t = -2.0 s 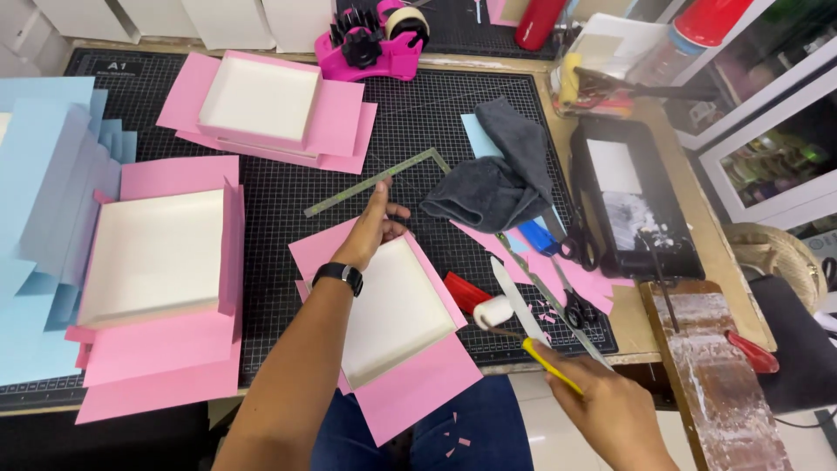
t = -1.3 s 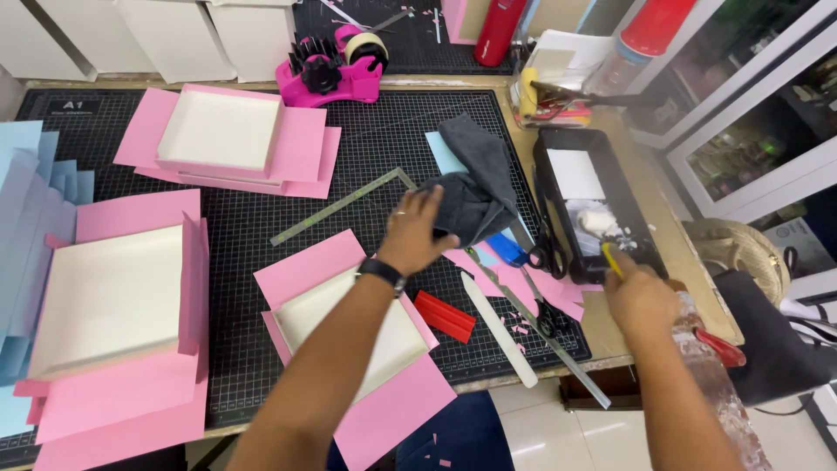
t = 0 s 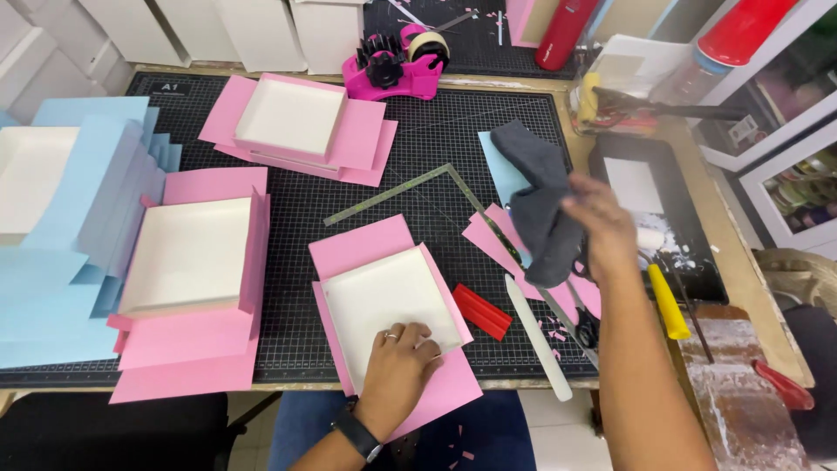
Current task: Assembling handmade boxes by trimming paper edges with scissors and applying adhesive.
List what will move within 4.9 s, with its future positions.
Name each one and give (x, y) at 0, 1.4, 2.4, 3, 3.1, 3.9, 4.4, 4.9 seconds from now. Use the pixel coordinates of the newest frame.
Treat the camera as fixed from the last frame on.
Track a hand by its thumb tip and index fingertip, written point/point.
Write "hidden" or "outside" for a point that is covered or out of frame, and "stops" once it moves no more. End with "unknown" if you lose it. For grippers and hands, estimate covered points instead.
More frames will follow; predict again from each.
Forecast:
white box with pink paper flaps: (390, 314) (373, 348) (367, 319) (366, 318) (367, 320) (390, 283) stops
dark gray cloth: (544, 207) (491, 224) (491, 183) stops
red plastic squeegee: (481, 311) (481, 311) (442, 300) (419, 369) (456, 341) (536, 311) stops
left hand: (439, 360)/(434, 355) (399, 423)/(401, 416) (435, 326)/(424, 316) (438, 312)/(422, 316) (436, 330)/(419, 321) (432, 336)/(427, 339) (439, 333)/(433, 327) (438, 331)/(435, 325)
right hand: (565, 203)/(573, 208) (484, 165)/(465, 150) (451, 313)/(450, 282) (435, 376)/(428, 341) (463, 352)/(469, 317) (461, 313)/(452, 304) (456, 330)/(438, 331) (451, 325)/(441, 325)

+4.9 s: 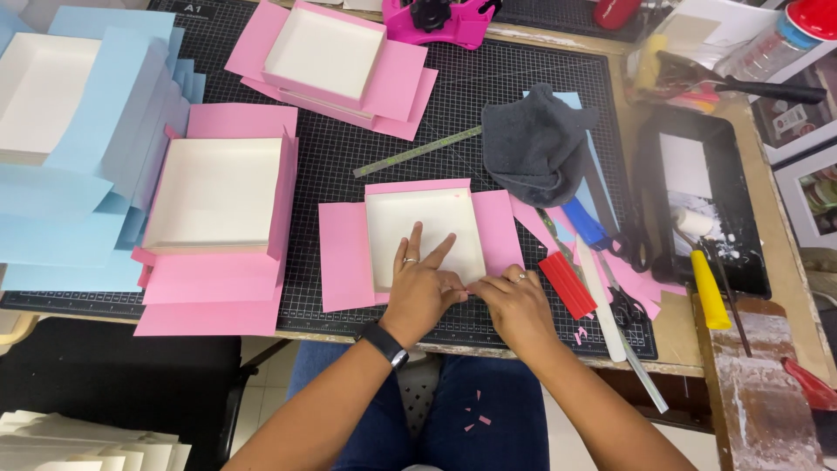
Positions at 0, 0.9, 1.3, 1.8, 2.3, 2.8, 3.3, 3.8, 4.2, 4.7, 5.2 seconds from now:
white box with pink paper flaps: (422, 241) (422, 243) (422, 241) (426, 240) (423, 242) (421, 241) (422, 240) (438, 249) stops
white bone folder: (600, 298) (600, 298) (600, 298) (600, 298) (600, 298) (600, 298) (599, 282) (511, 317) (444, 340) (489, 322) (520, 314)
left hand: (467, 295)/(463, 289) (418, 301)/(413, 296) (408, 305)/(404, 298) (398, 304)/(391, 293) (391, 306)/(380, 290) (395, 306)/(381, 295) (405, 312)/(394, 298) (415, 275)/(430, 269) (410, 281)/(426, 262) (408, 283)/(420, 259) (414, 217)/(409, 177)
right hand: (482, 291)/(470, 289) (440, 298)/(435, 287) (418, 299)/(415, 295) (408, 301)/(406, 295) (473, 290)/(481, 281) (472, 290)/(481, 283) (600, 300)/(616, 292) (519, 340)/(512, 300) (463, 358)/(455, 318) (502, 341)/(496, 319) (514, 343)/(527, 296)

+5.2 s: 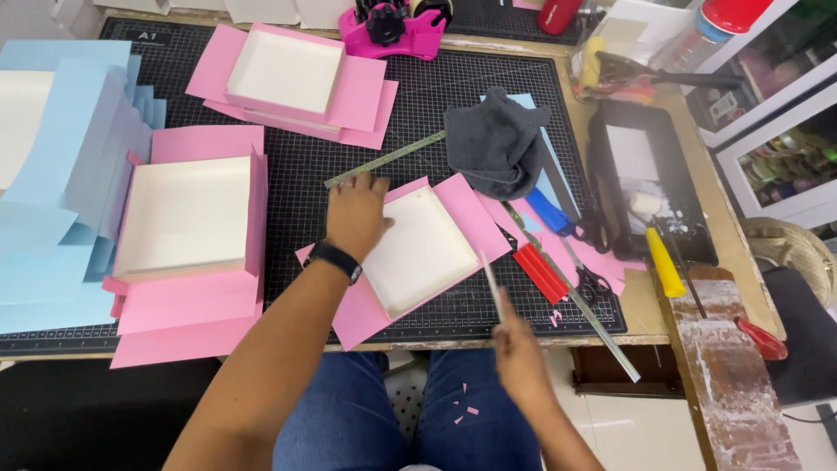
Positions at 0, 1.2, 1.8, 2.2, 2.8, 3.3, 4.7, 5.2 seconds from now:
white box with pink paper flaps: (413, 251) (423, 266) (421, 264) (421, 264) (425, 258) stops
white bone folder: (497, 298) (462, 291) (461, 322) (465, 294) (547, 332) (454, 309) (428, 325) (424, 330)
left hand: (390, 222)/(381, 184) (433, 282)/(454, 239) (431, 276)/(449, 231) (430, 275)/(450, 230) (434, 276)/(452, 221) (434, 276)/(452, 221) (435, 276)/(463, 225) (437, 277)/(460, 241)
right hand: (497, 333)/(505, 287) (464, 311)/(458, 286) (469, 338)/(462, 320) (471, 317)/(466, 292) (550, 366)/(556, 330) (453, 329)/(451, 297) (432, 343)/(437, 341) (427, 346)/(426, 336)

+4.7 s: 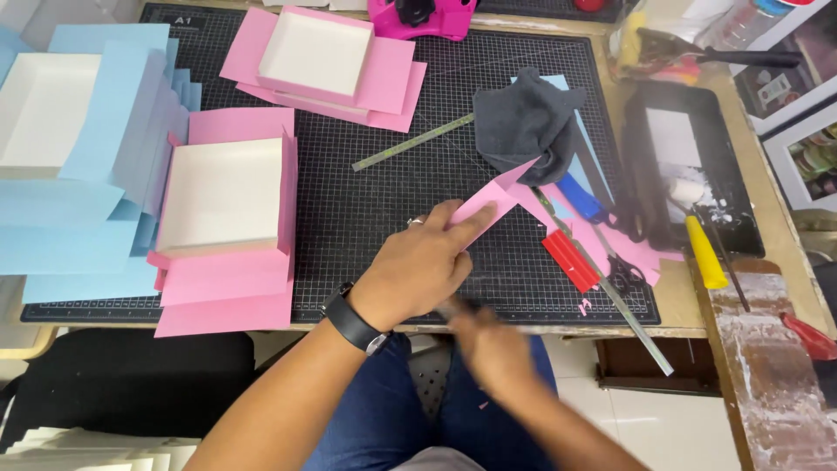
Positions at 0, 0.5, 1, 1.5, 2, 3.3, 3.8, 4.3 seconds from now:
white bone folder: (452, 309) (449, 313) (471, 289) (468, 300) (430, 331) (480, 263) (444, 319) (473, 276)
left hand: (463, 257)/(493, 206) (465, 258)/(488, 222) stops
right hand: (456, 327)/(461, 325) (451, 329)/(450, 320) (473, 306)/(470, 307) (466, 311)/(468, 310) (434, 342)/(434, 341) (484, 287)/(488, 279) (450, 337)/(447, 322) (478, 296)/(472, 294)

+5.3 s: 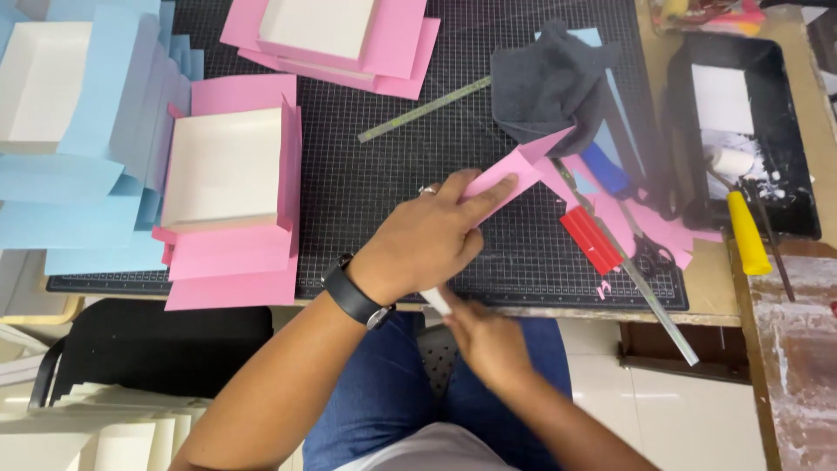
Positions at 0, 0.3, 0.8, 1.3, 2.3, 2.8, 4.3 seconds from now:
white bone folder: (441, 304) (438, 303) (480, 270) (446, 299) (457, 294) (476, 273) (433, 292)
left hand: (474, 234)/(500, 195) (474, 235)/(503, 195) (475, 237)/(505, 196) (476, 241)/(506, 199) (477, 238)/(514, 189) stops
right hand: (447, 322)/(441, 294) (445, 320)/(441, 302) (487, 285)/(486, 273) (463, 314)/(453, 308) (467, 310)/(466, 305) (485, 288)/(476, 256) (444, 313)/(436, 279)

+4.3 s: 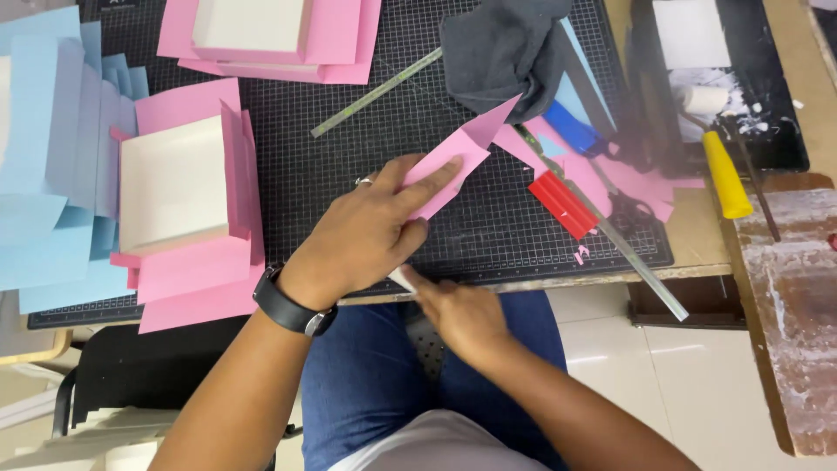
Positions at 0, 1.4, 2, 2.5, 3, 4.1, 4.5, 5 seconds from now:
white box with pink paper flaps: (405, 196) (404, 193) (375, 167) (401, 216) (407, 211) stops
white bone folder: (405, 281) (418, 275) (535, 324) (559, 280) (521, 231) (524, 268) (515, 297) (506, 204)
left hand: (418, 226)/(457, 161) (414, 216)/(441, 153) (396, 99)/(419, 95) (462, 218)/(498, 212) (471, 235)/(467, 223) (473, 187)/(458, 190) (473, 175)/(456, 174) (468, 186)/(454, 181)
right hand: (419, 301)/(407, 268) (423, 295)/(422, 281) (546, 336)/(524, 300) (558, 292)/(561, 259) (511, 234)/(507, 209) (528, 280)/(529, 250) (513, 277)/(507, 249) (489, 186)/(488, 177)

